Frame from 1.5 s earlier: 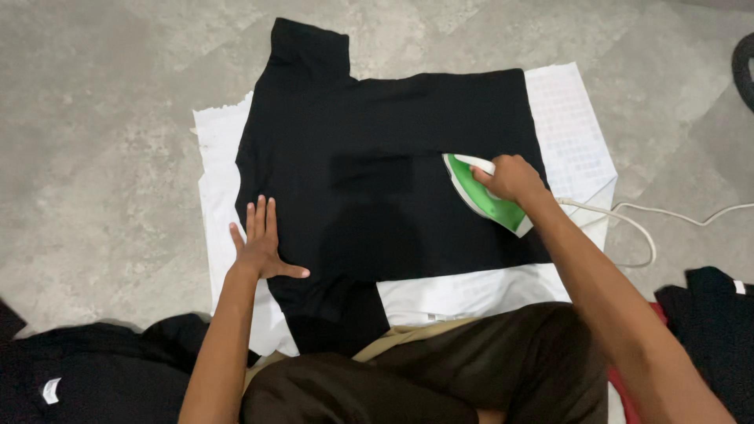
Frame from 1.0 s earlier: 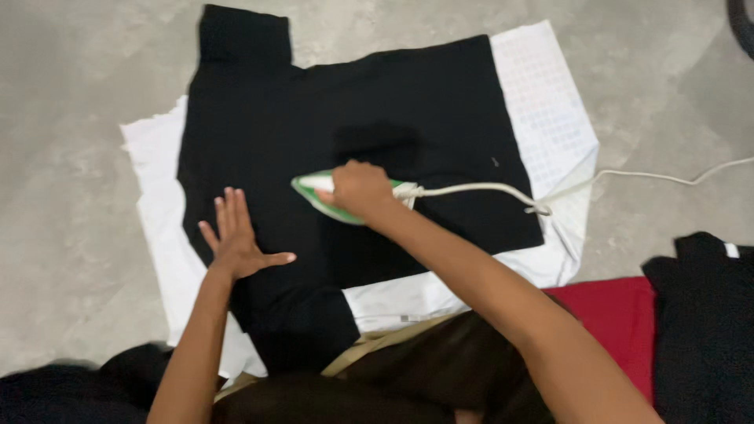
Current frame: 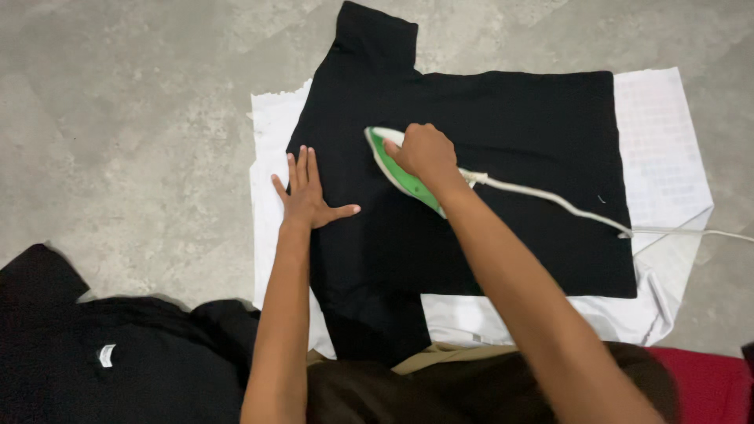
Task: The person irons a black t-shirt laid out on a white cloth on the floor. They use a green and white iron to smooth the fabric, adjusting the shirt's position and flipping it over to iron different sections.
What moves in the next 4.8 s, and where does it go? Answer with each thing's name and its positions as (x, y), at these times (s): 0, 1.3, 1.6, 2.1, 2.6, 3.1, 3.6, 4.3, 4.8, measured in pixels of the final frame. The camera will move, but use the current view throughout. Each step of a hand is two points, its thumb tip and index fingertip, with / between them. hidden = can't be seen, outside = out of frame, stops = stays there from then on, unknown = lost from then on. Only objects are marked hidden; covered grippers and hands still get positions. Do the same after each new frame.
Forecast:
green and white iron: (412, 174) (524, 157) (480, 148) (550, 133) (430, 131) (528, 144) (384, 132) (427, 148) (550, 187)
right hand: (381, 146)/(412, 150) (498, 146)/(516, 148) (452, 141)/(477, 132) (519, 125)/(554, 127) (394, 121)/(417, 114) (500, 137)/(525, 138) (350, 132)/(380, 119) (395, 141)/(415, 132) (527, 186)/(552, 180)

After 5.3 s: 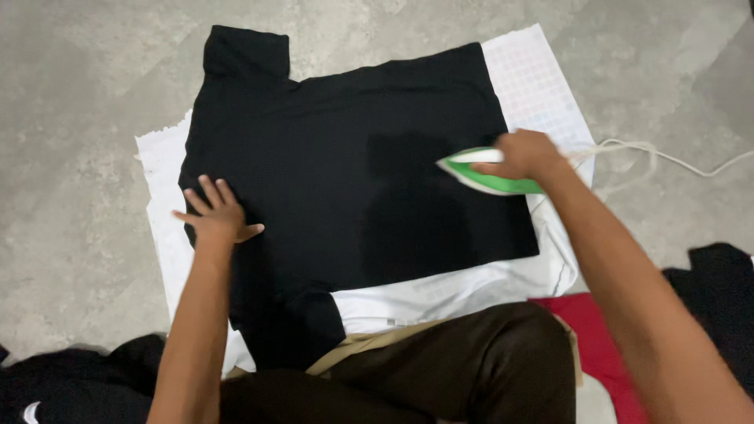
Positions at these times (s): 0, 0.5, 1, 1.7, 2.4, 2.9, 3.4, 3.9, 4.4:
green and white iron: (497, 171) (602, 141) (420, 168) (264, 181) (260, 168) (258, 229) (260, 213) (250, 205) (352, 212)
black t-shirt: (348, 179) (348, 179) (373, 192) (362, 185) stops
left hand: (262, 231)/(220, 184) (533, 278)/(547, 226) (501, 270)/(509, 246) (246, 266)/(234, 238) (241, 267)/(230, 239) (242, 259)/(239, 263) stops
right hand: (472, 168)/(504, 164) (587, 123)/(622, 144) (399, 163)/(431, 152) (233, 169)/(264, 157) (229, 158)/(259, 146) (230, 236)/(255, 216) (230, 207)/(262, 191) (218, 201)/(249, 186) (330, 211)/(355, 201)

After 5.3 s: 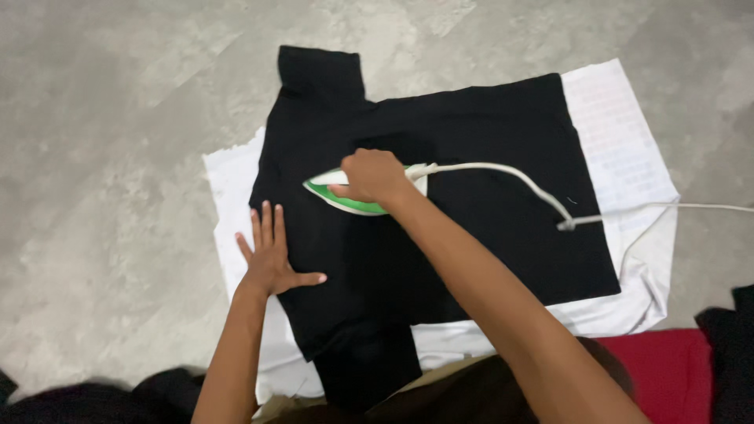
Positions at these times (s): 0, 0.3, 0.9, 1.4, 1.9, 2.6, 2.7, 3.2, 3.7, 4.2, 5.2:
green and white iron: (363, 191) (443, 155) (412, 175) (537, 151) (353, 195) (511, 219) (454, 235) (471, 247) (403, 256) (422, 258) (504, 253)
left hand: (327, 284)/(279, 208) (330, 283)/(281, 208) (324, 285)/(277, 209) (321, 280)/(273, 208) (319, 284)/(268, 210) (322, 282)/(271, 209) (319, 269)/(272, 208) (298, 241)/(274, 210) (294, 315)/(272, 234) (291, 340)/(268, 242) (292, 340)/(264, 244)
right hand: (329, 187)/(351, 177) (428, 139)/(447, 135) (385, 177)/(406, 165) (517, 136)/(549, 141) (304, 199)/(341, 186) (492, 225)/(522, 223) (429, 247)/(456, 238) (460, 258)/(479, 245) (373, 279)/(399, 258) (398, 275)/(419, 255) (490, 269)/(518, 256)

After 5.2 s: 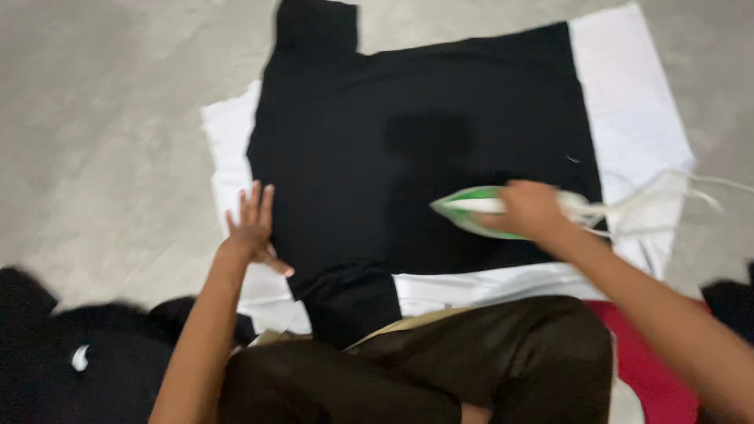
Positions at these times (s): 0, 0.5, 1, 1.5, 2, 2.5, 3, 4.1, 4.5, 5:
green and white iron: (501, 211) (406, 195) (523, 200) (716, 160) (683, 107) (662, 108) stops
black t-shirt: (422, 159) (422, 159) (422, 159) (422, 159) (422, 159) (422, 159) (422, 159) (434, 152) (419, 194) (420, 168)
left hand: (291, 278)/(268, 189) (336, 243)/(291, 172) (334, 248)/(292, 176) (327, 243)/(280, 181) (328, 243)/(284, 177) (295, 172)/(279, 169) (311, 76)/(289, 50) (311, 52)/(306, 10) (335, 219)/(330, 209) (306, 106)/(306, 84)
right hand: (479, 221)/(511, 211) (374, 202)/(396, 189) (507, 190)/(534, 193) outside/(750, 164) (687, 128)/(695, 116) (524, 164)/(529, 152) (513, 64)/(525, 41) (525, 76)/(526, 67) (506, 196)/(513, 195) (542, 82)/(535, 84)

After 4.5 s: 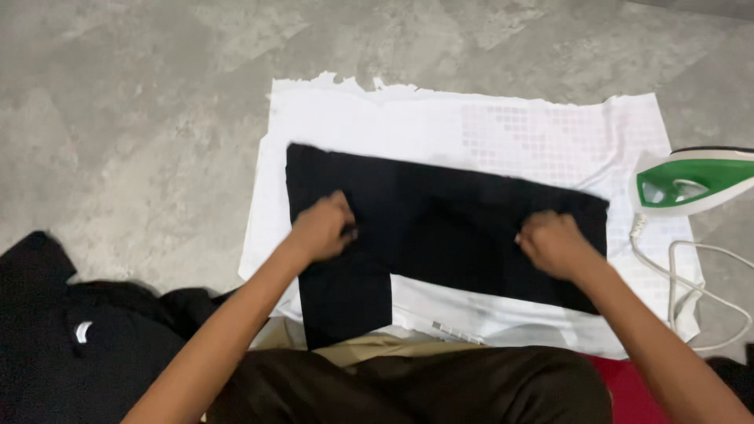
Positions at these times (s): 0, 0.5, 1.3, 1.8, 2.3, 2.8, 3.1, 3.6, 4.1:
black t-shirt: (436, 227) (442, 200) (435, 299) (432, 236) (427, 264) (431, 264) (432, 263) (440, 187) (440, 212)
left hand: (355, 237)/(351, 226) (350, 129)/(354, 109) (336, 233)/(337, 214) (318, 213)/(326, 195) (365, 220)/(359, 176) (325, 229)/(322, 207) (332, 227)/(340, 226) (380, 123)/(369, 86) (343, 276)/(348, 262)
right hand: (520, 241)/(526, 242) (564, 142)/(558, 143) (514, 263)/(528, 263) (553, 231)/(556, 214) (503, 255)/(499, 232) (500, 270)/(509, 266) (508, 260)/(514, 267) (514, 140)/(528, 113) (503, 299)/(495, 275)

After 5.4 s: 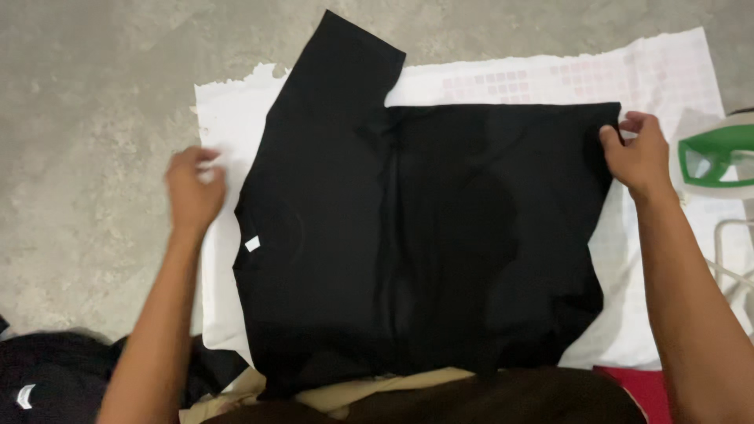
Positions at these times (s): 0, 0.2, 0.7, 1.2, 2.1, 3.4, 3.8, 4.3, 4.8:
green and white iron: (719, 157) (719, 157) (719, 157) (719, 157) (719, 157) (719, 157) (747, 146) (486, 80) (327, 144)
black t-shirt: (424, 236) (429, 234) (426, 228) (423, 237) (448, 244) (432, 253) stops
left hand: (212, 170)/(215, 154) (293, 106)/(263, 80) (264, 135)/(255, 128) (253, 267)/(230, 247) (374, 100)/(356, 93) (296, 197)/(283, 164) (319, 188)/(302, 154) (284, 206)/(273, 166) (276, 207)/(273, 188)
right hand: (606, 126)/(628, 117) (583, 132)/(604, 136) (616, 140)/(652, 120) (575, 290)/(580, 274) (588, 128)/(627, 112) (549, 201)/(571, 168) (708, 178)/(732, 166) (474, 88)/(500, 65) (290, 141)/(324, 122)

